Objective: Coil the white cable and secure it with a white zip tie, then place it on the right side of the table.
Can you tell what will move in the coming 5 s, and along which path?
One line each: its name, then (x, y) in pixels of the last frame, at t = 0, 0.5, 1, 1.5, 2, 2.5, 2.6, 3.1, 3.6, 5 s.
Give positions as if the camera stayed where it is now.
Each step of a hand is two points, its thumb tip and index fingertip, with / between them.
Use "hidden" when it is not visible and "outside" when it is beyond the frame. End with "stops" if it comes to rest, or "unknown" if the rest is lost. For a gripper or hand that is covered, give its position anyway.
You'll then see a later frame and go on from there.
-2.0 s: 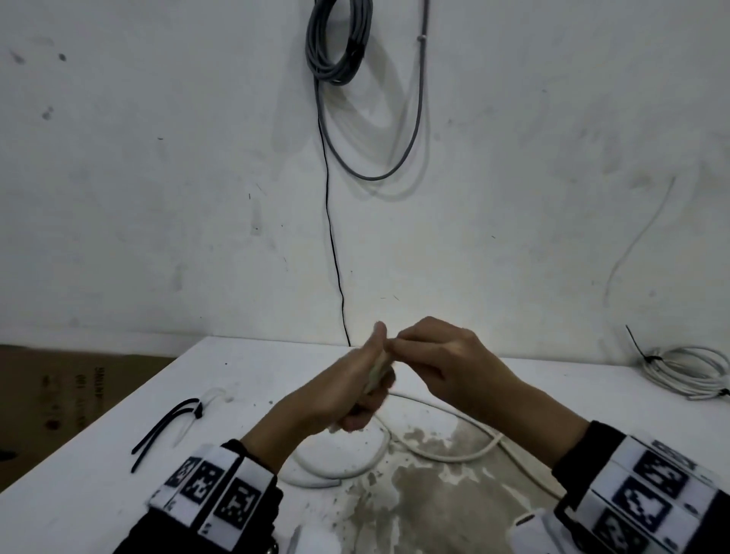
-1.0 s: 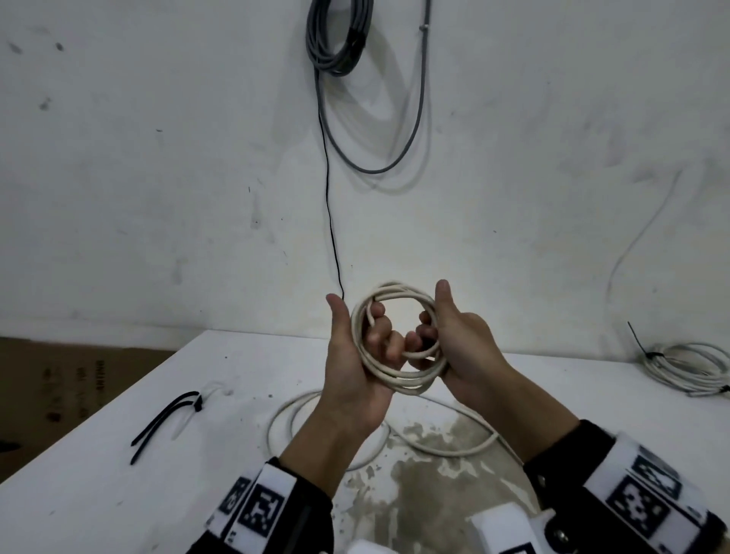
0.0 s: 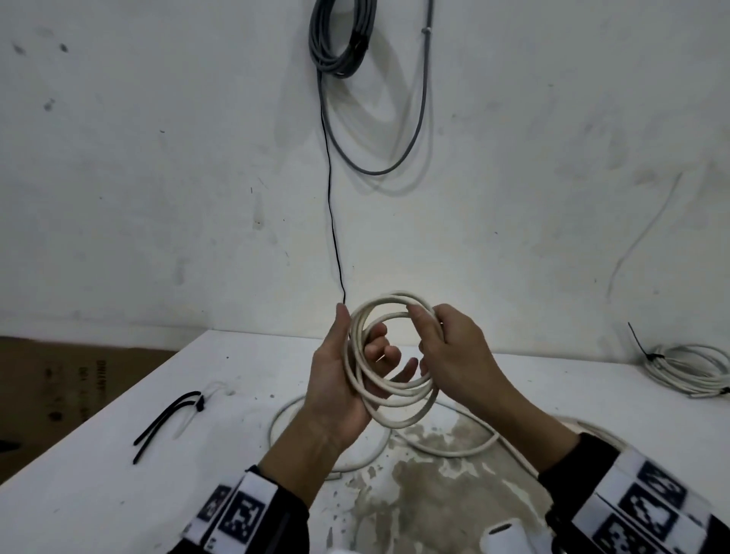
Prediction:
off-white coiled cable: (392, 360) (394, 357) (397, 358) (396, 368) (403, 390) (403, 400) (401, 403) (412, 416) (409, 386) (189, 469)
left hand: (344, 304)/(387, 331) (351, 333)/(357, 336) (363, 307)/(346, 351) (370, 324)/(355, 352) (384, 317)/(399, 350) (395, 330)/(404, 366) (397, 335)/(401, 367) (421, 343)/(412, 386) (392, 322)/(384, 351) (207, 403)/(193, 433)
right hand: (413, 301)/(427, 335) (410, 332)/(407, 334) (407, 341)/(403, 307) (422, 333)/(397, 313) (420, 341)/(396, 318) (406, 339)/(385, 330) (391, 358)/(390, 352) (386, 394)/(394, 316) (412, 316)/(429, 357) (232, 365)/(245, 393)

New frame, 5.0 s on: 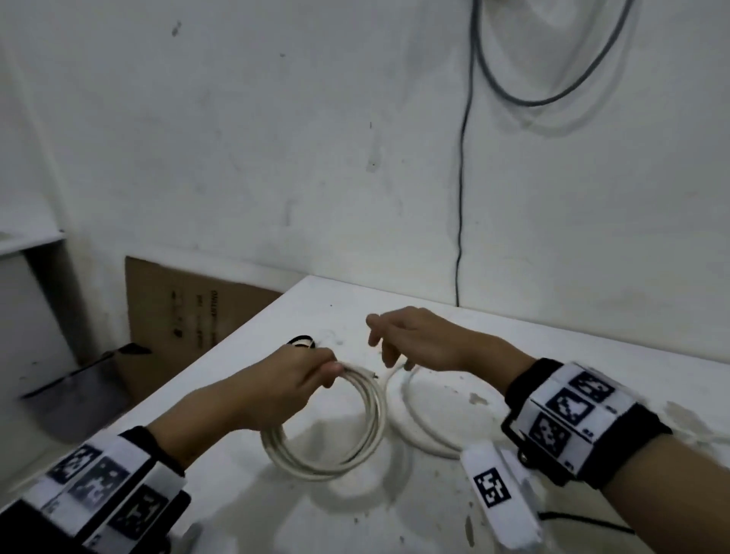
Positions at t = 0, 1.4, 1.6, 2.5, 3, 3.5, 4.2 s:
off-white coiled cable: (325, 423) (466, 390) (538, 405) (689, 411) (693, 413) (699, 416) (701, 415)
white zip tie: hidden (495, 349) (565, 377) outside outside outside outside
left hand: (342, 357)/(328, 386) (487, 330)/(472, 344) (553, 337)/(551, 368) (658, 311)/(681, 355) (666, 314)/(693, 356) (676, 319)/(702, 356) (682, 318)/(680, 341)
right hand: (365, 320)/(371, 351) (485, 311)/(501, 337) (535, 313)/(556, 341) (696, 345)/(728, 381) (695, 338)/(709, 363) (706, 331)/(729, 350) outside

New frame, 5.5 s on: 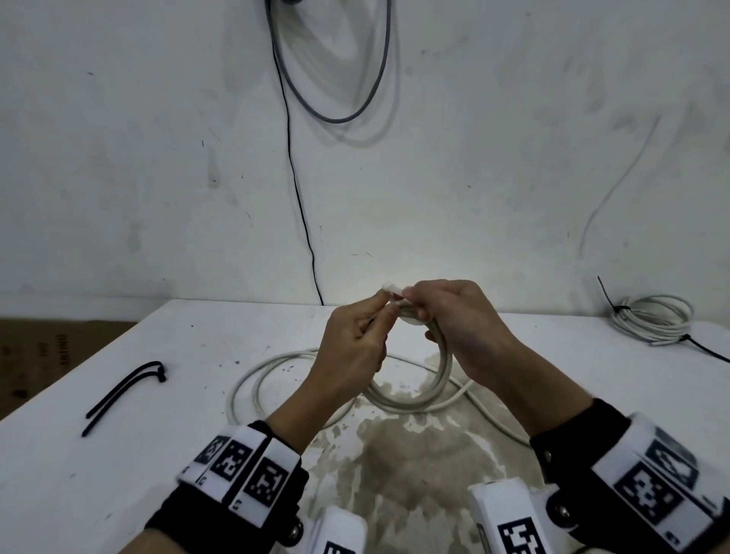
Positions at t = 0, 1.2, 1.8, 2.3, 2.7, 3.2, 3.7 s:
off-white coiled cable: (406, 360) (423, 385) (418, 358) (424, 365) (406, 364) (406, 331) (411, 292)
white zip tie: (401, 303) (430, 303) (419, 294) (428, 292) (430, 296) (410, 276) (443, 260)
left hand: (392, 300)/(416, 300) (412, 311)/(440, 305) (398, 286)/(428, 270) (412, 292)/(442, 288) (419, 301)/(428, 316) (401, 270)/(419, 277) (374, 263)/(396, 285)
right hand: (403, 288)/(421, 322) (433, 248)/(430, 260) (410, 264)/(410, 274) (426, 265)/(427, 266) (433, 272)/(425, 259) (416, 252)/(400, 288) (460, 243)/(445, 279)

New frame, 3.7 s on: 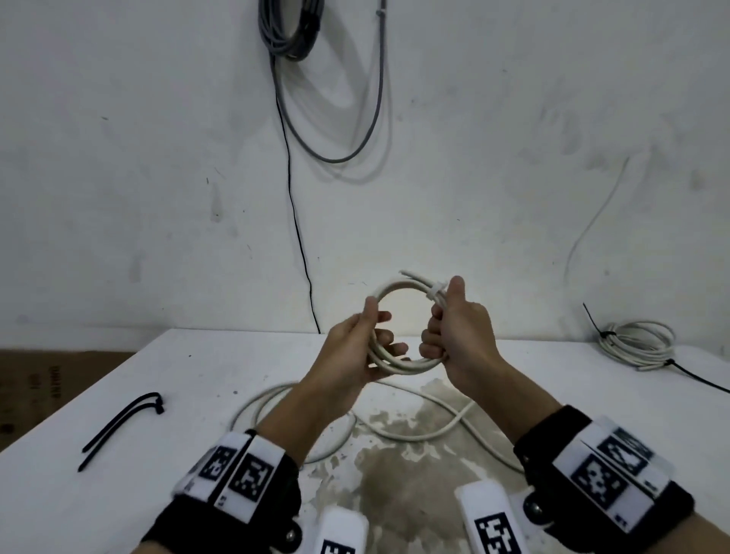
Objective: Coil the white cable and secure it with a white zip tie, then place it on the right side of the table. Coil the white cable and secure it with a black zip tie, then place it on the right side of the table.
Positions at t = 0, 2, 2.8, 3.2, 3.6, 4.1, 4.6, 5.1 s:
off-white coiled cable: (407, 324) (594, 335) stops
white cable: (415, 437) (415, 437) (208, 410) (244, 295) (261, 248) (232, 334) (294, 325) (310, 339)

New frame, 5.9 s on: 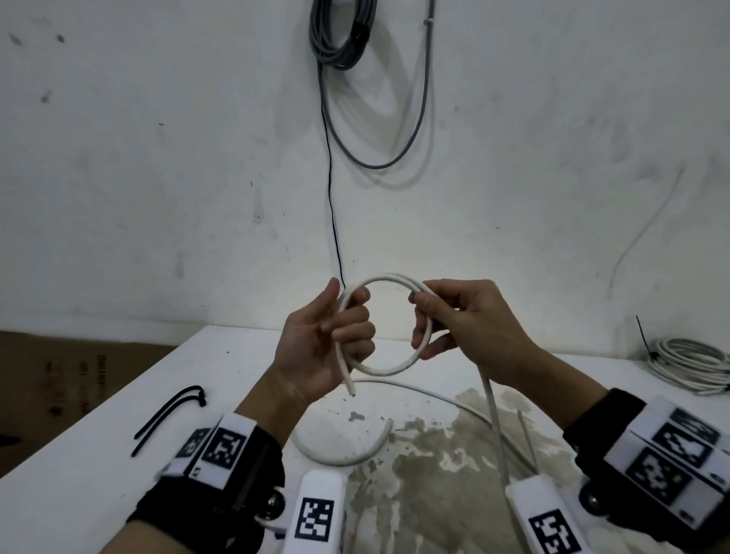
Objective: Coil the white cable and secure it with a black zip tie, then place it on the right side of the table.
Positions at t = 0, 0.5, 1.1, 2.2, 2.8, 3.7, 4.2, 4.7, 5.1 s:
white cable: (386, 326) (391, 319) (393, 322) (367, 333) (363, 325) (358, 301) (364, 312) (410, 403) (433, 322)
left hand: (352, 281)/(374, 301) (342, 285)/(364, 307) (364, 281)/(372, 300) (412, 329)/(389, 359) (343, 286)/(354, 302) (341, 246)/(358, 267) (375, 292)/(368, 316) (417, 317)/(422, 352) (389, 268)/(427, 312)
right hand: (416, 294)/(409, 310) (426, 298)/(418, 317) (422, 305)/(408, 315) (429, 313)/(411, 303) (427, 333)/(410, 287) (385, 342)/(363, 337) (379, 362)/(402, 375) (399, 315)/(422, 363) (466, 247)/(462, 298)

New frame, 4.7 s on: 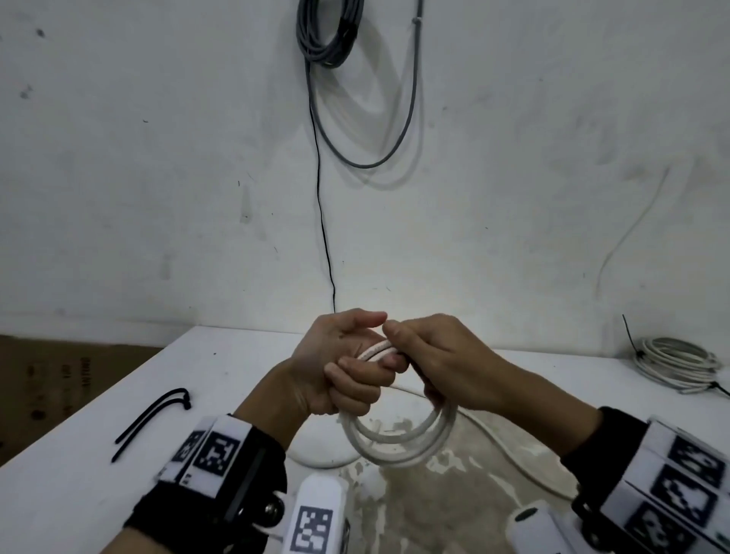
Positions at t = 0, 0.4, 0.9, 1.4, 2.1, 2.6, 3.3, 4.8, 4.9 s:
white cable: (398, 404) (420, 322) (407, 339) (397, 347) (398, 367) (394, 363) (398, 362) (386, 356) (374, 342)
left hand: (400, 319)/(405, 354) (373, 269)/(411, 313) (365, 256)/(356, 331) (375, 283)/(351, 321) (372, 301)/(355, 341) (366, 292)/(353, 280) (367, 314)/(377, 333) (352, 313)/(357, 333) (337, 303)/(345, 320)
right hand: (383, 317)/(406, 365) (450, 248)/(447, 299) (428, 276)/(425, 320) (429, 294)/(403, 293) (399, 335)/(416, 338) (405, 325)/(417, 339) (381, 312)/(387, 287) (374, 311)/(396, 279) (377, 323)/(406, 272)

